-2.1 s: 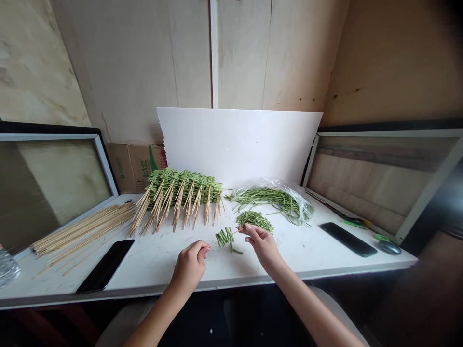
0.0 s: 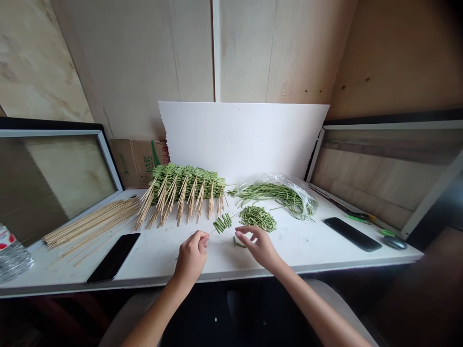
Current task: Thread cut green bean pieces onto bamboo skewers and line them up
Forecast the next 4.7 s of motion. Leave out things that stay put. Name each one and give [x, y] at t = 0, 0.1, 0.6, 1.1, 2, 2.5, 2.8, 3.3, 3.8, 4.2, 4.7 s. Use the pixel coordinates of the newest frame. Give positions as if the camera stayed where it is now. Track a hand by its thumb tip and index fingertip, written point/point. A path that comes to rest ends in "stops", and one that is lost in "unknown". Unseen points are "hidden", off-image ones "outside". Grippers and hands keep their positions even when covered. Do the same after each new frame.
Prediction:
bamboo skewer with green bean pieces: [218, 227] [217, 225] [220, 227] [226, 232] [225, 236] [225, 236] [225, 236] [223, 236] [223, 237] [220, 230] [216, 229]
cut green bean piece: [241, 245] [241, 243] [249, 225] [244, 224] [242, 224] [242, 224] [243, 225] [243, 226] [239, 230] [232, 223] [228, 222]
left hand: [203, 238]/[208, 241] [201, 237]/[207, 240] [205, 237]/[209, 241] [209, 241]/[214, 246] [204, 247]/[215, 248] [201, 250]/[214, 248] [200, 248]/[213, 247] [199, 247]/[212, 246] [202, 245]/[212, 247] [200, 243]/[210, 242] [199, 240]/[206, 241]
right hand: [240, 232]/[237, 231] [238, 241]/[239, 240] [251, 223]/[248, 226] [256, 219]/[248, 223] [250, 223]/[247, 225] [249, 225]/[245, 226] [247, 225]/[246, 227] [245, 228]/[244, 229] [241, 231]/[240, 234] [239, 232]/[237, 236] [238, 235]/[238, 239]

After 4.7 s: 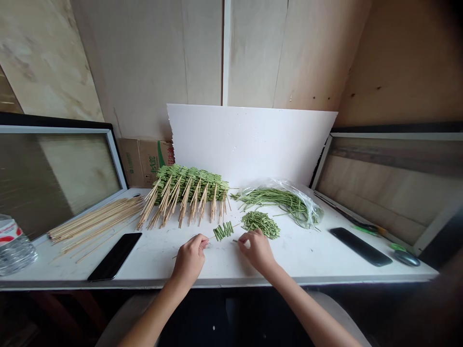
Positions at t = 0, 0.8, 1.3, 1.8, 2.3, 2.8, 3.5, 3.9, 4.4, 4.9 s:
bamboo skewer with green bean pieces: [218, 233] [226, 239] [226, 240] [226, 241] [227, 242] [228, 242] [231, 251] [231, 252] [232, 254] [223, 252]
cut green bean piece: [236, 241] [244, 230] [243, 231] [243, 232] [243, 235] [243, 237] hidden hidden hidden hidden
left hand: [201, 244]/[208, 245] [209, 246]/[215, 250] [209, 248]/[215, 252] [203, 253]/[216, 253] [202, 255]/[216, 254] [203, 256]/[217, 254] [205, 254]/[216, 259] [206, 254]/[216, 260] [206, 256]/[217, 261] [206, 250]/[212, 257]
right hand: [240, 241]/[240, 245] [254, 227]/[248, 230] [253, 229]/[249, 230] [251, 231]/[246, 232] [250, 233]/[246, 234] [246, 237]/[243, 239] [239, 245]/[239, 244] [239, 246]/[238, 243] [240, 249]/[238, 241] [252, 228]/[250, 232]

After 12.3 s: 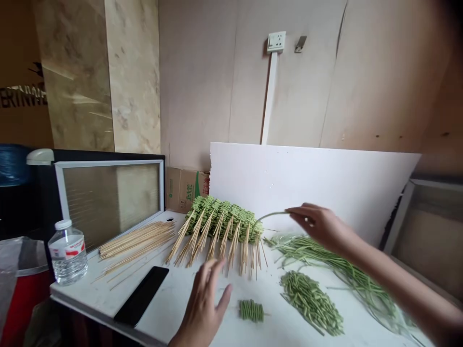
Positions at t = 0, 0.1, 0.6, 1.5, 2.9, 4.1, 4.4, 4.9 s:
long green bean: [282, 213] [271, 234] [248, 284] [215, 329] [215, 341] [215, 332] [210, 336] [207, 329]
left hand: [226, 286]/[226, 262] [224, 282]/[214, 252] [209, 275]/[215, 284] [259, 333]/[266, 334] outside outside [256, 342]/outside [256, 331]/[264, 325]
right hand: [292, 216]/[284, 213] [277, 236]/[268, 233] [273, 309]/[261, 294] [275, 346]/[275, 335] outside outside outside [292, 323]/[288, 329]

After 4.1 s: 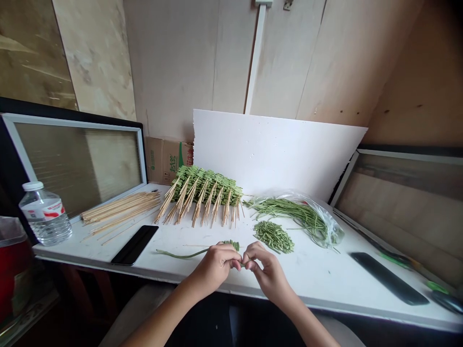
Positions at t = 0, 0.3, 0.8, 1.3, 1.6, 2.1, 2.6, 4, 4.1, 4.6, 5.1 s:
long green bean: [203, 252] [199, 254] [196, 252] [198, 256] [202, 252] [198, 266] [196, 259] [203, 256] [202, 256] [196, 264] [233, 254]
left hand: [235, 259]/[243, 272] [234, 253]/[240, 261] [234, 249]/[240, 245] [233, 251]/[237, 251] [236, 254]/[242, 255] [234, 262]/[244, 273] [231, 246]/[240, 248] [231, 259]/[243, 272] [233, 259]/[243, 271] [230, 251]/[245, 249] [236, 256]/[242, 246]
right hand: [245, 258]/[245, 268] [249, 256]/[245, 261] [260, 242]/[257, 249] [250, 250]/[246, 249] [243, 258]/[243, 256] [243, 263]/[243, 269] [253, 250]/[255, 249] [245, 260]/[245, 269] [244, 263]/[244, 271] [252, 251]/[253, 249] [244, 255]/[240, 252]

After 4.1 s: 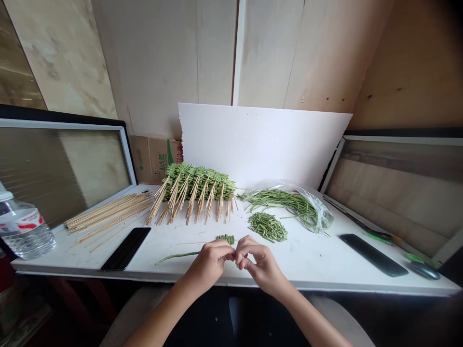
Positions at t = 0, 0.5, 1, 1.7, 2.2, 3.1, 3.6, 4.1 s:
long green bean: [195, 254] [190, 262] [227, 248] [236, 252] [200, 250] [224, 246] [225, 247] [239, 251]
left hand: [227, 253]/[238, 264] [224, 246]/[239, 242] [230, 250]/[236, 239] [229, 253]/[236, 260] [224, 255]/[236, 266] [225, 245]/[235, 242] [229, 249]/[235, 239] [230, 251]/[240, 254]
right hand: [237, 256]/[238, 263] [247, 243]/[248, 241] [238, 248]/[234, 246] [242, 248]/[239, 253] [240, 252]/[242, 265] [250, 237]/[249, 241] [236, 257]/[232, 247] [238, 252]/[239, 254]

